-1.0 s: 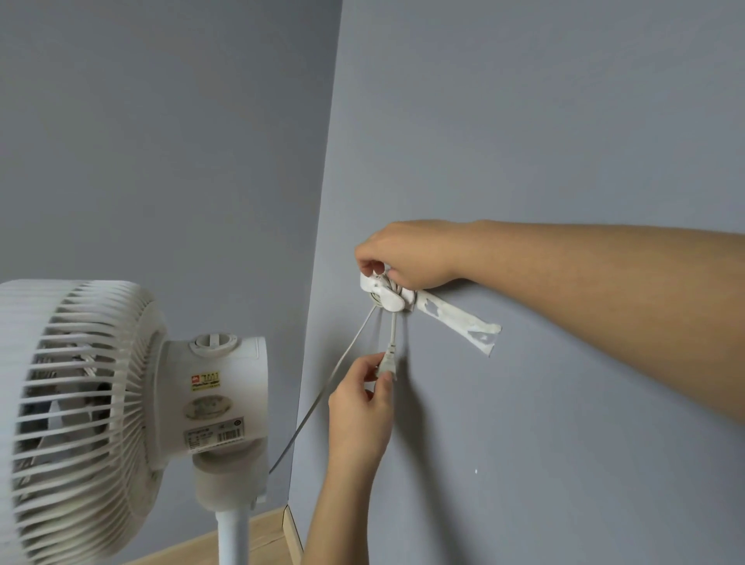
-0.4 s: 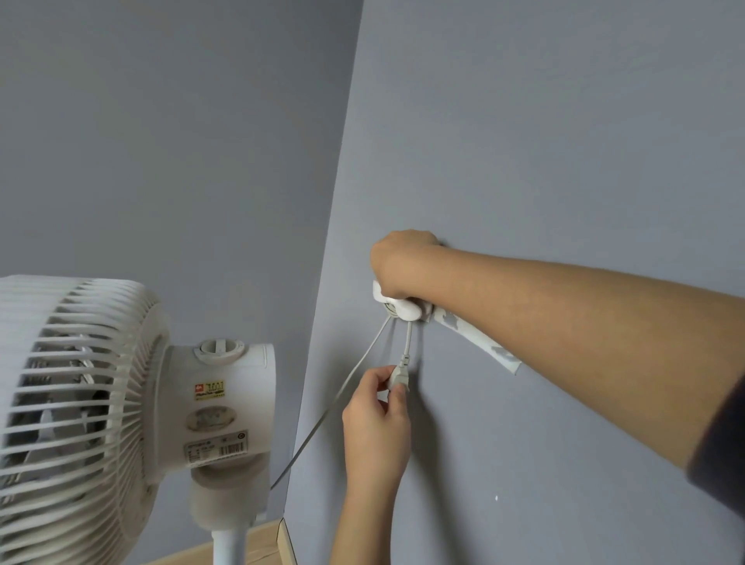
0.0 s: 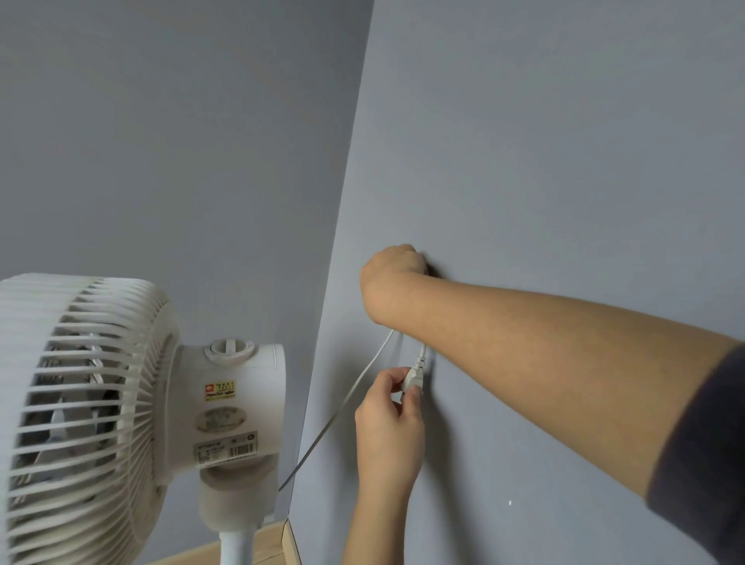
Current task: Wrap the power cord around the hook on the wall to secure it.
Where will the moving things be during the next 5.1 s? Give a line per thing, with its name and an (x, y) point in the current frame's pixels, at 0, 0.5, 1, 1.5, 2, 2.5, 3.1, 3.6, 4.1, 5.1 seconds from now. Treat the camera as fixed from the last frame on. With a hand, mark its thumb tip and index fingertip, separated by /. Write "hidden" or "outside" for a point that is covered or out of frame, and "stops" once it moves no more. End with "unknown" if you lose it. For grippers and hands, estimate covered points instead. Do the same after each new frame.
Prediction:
white power cord with plug: (419, 361) (417, 361) (384, 349) (364, 315) (395, 304) (413, 287) stops
left hand: (411, 380)/(421, 376) (406, 385)/(417, 384) (363, 364)/(364, 356) (346, 313)/(334, 303) (384, 323)/(392, 323) (391, 305)/(394, 302) (394, 301)/(400, 303) (403, 305)/(404, 309) (405, 306)/(405, 310) (389, 292)/(398, 303)
right hand: (388, 298)/(380, 285) (392, 286)/(378, 271) (388, 321)/(382, 328) (375, 319)/(380, 314) (374, 293)/(379, 284) (380, 287)/(385, 272) (384, 287)/(397, 273) (388, 284)/(399, 274) (392, 271)/(400, 272) (394, 268)/(394, 265)

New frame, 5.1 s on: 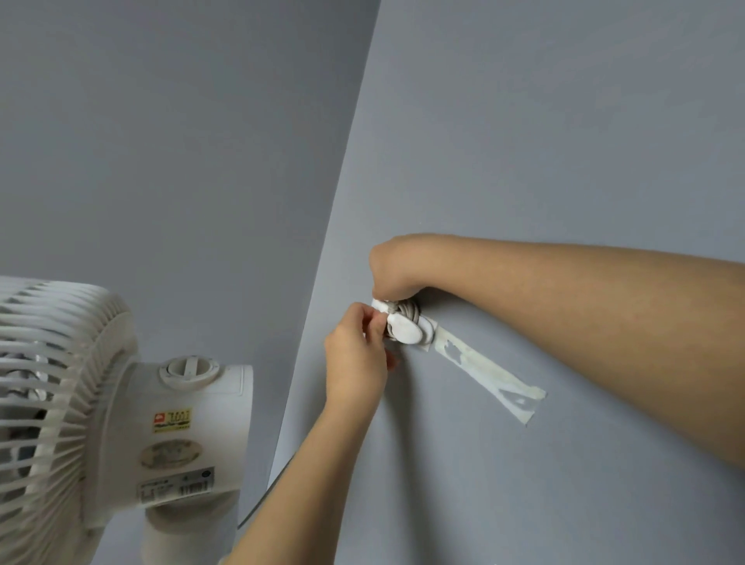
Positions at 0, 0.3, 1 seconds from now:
left hand: (375, 312)/(384, 325) (368, 315)/(376, 332) (359, 325)/(381, 332)
right hand: (382, 286)/(383, 282) (382, 284)/(385, 282) (373, 268)/(393, 271)

